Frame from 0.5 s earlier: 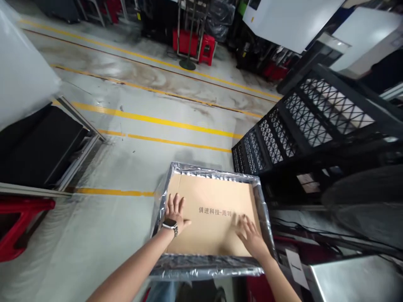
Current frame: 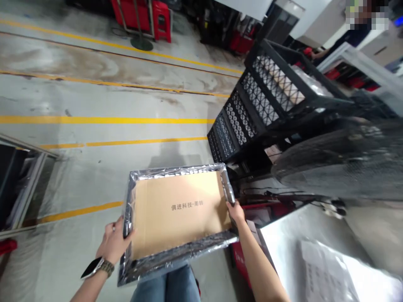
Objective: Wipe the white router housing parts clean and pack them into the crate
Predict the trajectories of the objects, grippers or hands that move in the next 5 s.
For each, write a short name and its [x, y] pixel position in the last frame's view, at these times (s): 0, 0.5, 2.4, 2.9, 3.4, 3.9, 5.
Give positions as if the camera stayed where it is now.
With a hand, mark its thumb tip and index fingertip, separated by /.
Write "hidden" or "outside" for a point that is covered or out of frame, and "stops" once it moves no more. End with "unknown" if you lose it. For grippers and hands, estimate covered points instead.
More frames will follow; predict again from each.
brown printed cardboard sheet: [181, 212] [161, 221] [176, 206] stops
black crate filled with white parts: [179, 220] [156, 228] [176, 207] stops
clear plastic liner bag: [179, 225] [154, 233] hidden [193, 197] [194, 201] [183, 215] [173, 187]
left hand: [131, 225]/[122, 218] [109, 207]/[107, 205] unknown
right hand: [227, 201]/[231, 197] [212, 249]/[216, 250] unknown

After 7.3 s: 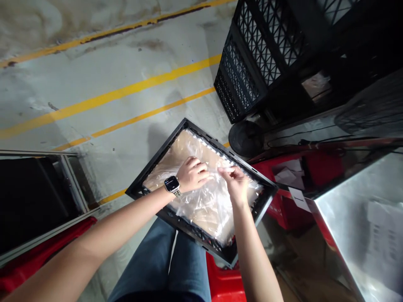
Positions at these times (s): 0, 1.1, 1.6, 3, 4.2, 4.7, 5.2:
brown printed cardboard sheet: [200, 186] [200, 186] [200, 186] [200, 186] [221, 190] [212, 186] [204, 183]
black crate filled with white parts: [201, 191] [201, 191] [201, 191] [201, 191] [221, 195] [211, 189] [202, 184]
clear plastic liner bag: [203, 189] [206, 188] [205, 186] [204, 183] [228, 201] [218, 193] [210, 186]
left hand: [210, 177]/[206, 177] [222, 183]/[217, 181] [215, 179]/[214, 180] [200, 186]/[204, 186] unknown
right hand: [220, 169]/[223, 175] [224, 175]/[224, 181] [224, 173]/[223, 179] [211, 175]/[213, 174] [231, 237]/[242, 225] [218, 267]/[218, 264] [229, 231]/[227, 228]

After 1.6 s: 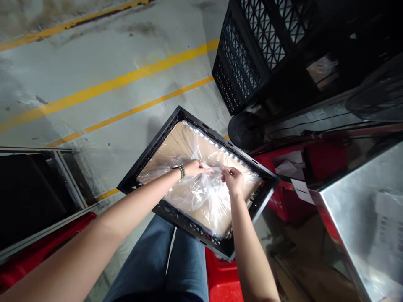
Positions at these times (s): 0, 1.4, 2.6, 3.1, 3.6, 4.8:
brown printed cardboard sheet: [196, 178] [196, 178] [212, 178] [204, 175] [197, 173] [202, 185]
black crate filled with white parts: [198, 183] [198, 183] [223, 192] [212, 186] [203, 181] [212, 192]
clear plastic liner bag: [203, 180] [201, 177] [227, 195] [216, 187] [208, 180] [212, 187]
left hand: [213, 172]/[212, 173] [197, 180]/[201, 180] unknown
right hand: [222, 166]/[222, 172] [209, 168]/[211, 167] [231, 231]/[242, 219] [218, 260]/[217, 257] [229, 225]/[226, 222] [258, 192]/[260, 190]

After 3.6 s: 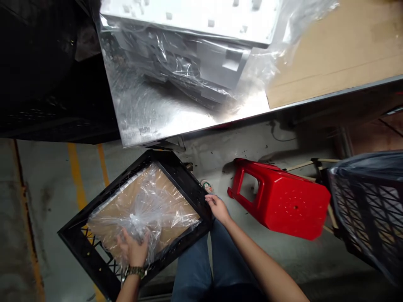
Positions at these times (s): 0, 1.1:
brown printed cardboard sheet: [144, 216] [140, 225]
clear plastic liner bag: [140, 218] [133, 227]
right hand: [204, 198]/[204, 196] [165, 171]/[170, 163]

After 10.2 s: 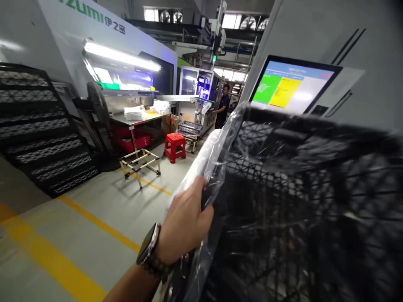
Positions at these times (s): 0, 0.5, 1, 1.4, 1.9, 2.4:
empty black crate with plastic lining: [296, 214] [183, 270] [181, 221] [181, 195] [192, 167] [188, 152]
left hand: [205, 203]/[207, 195] [145, 265]/[131, 275] unknown

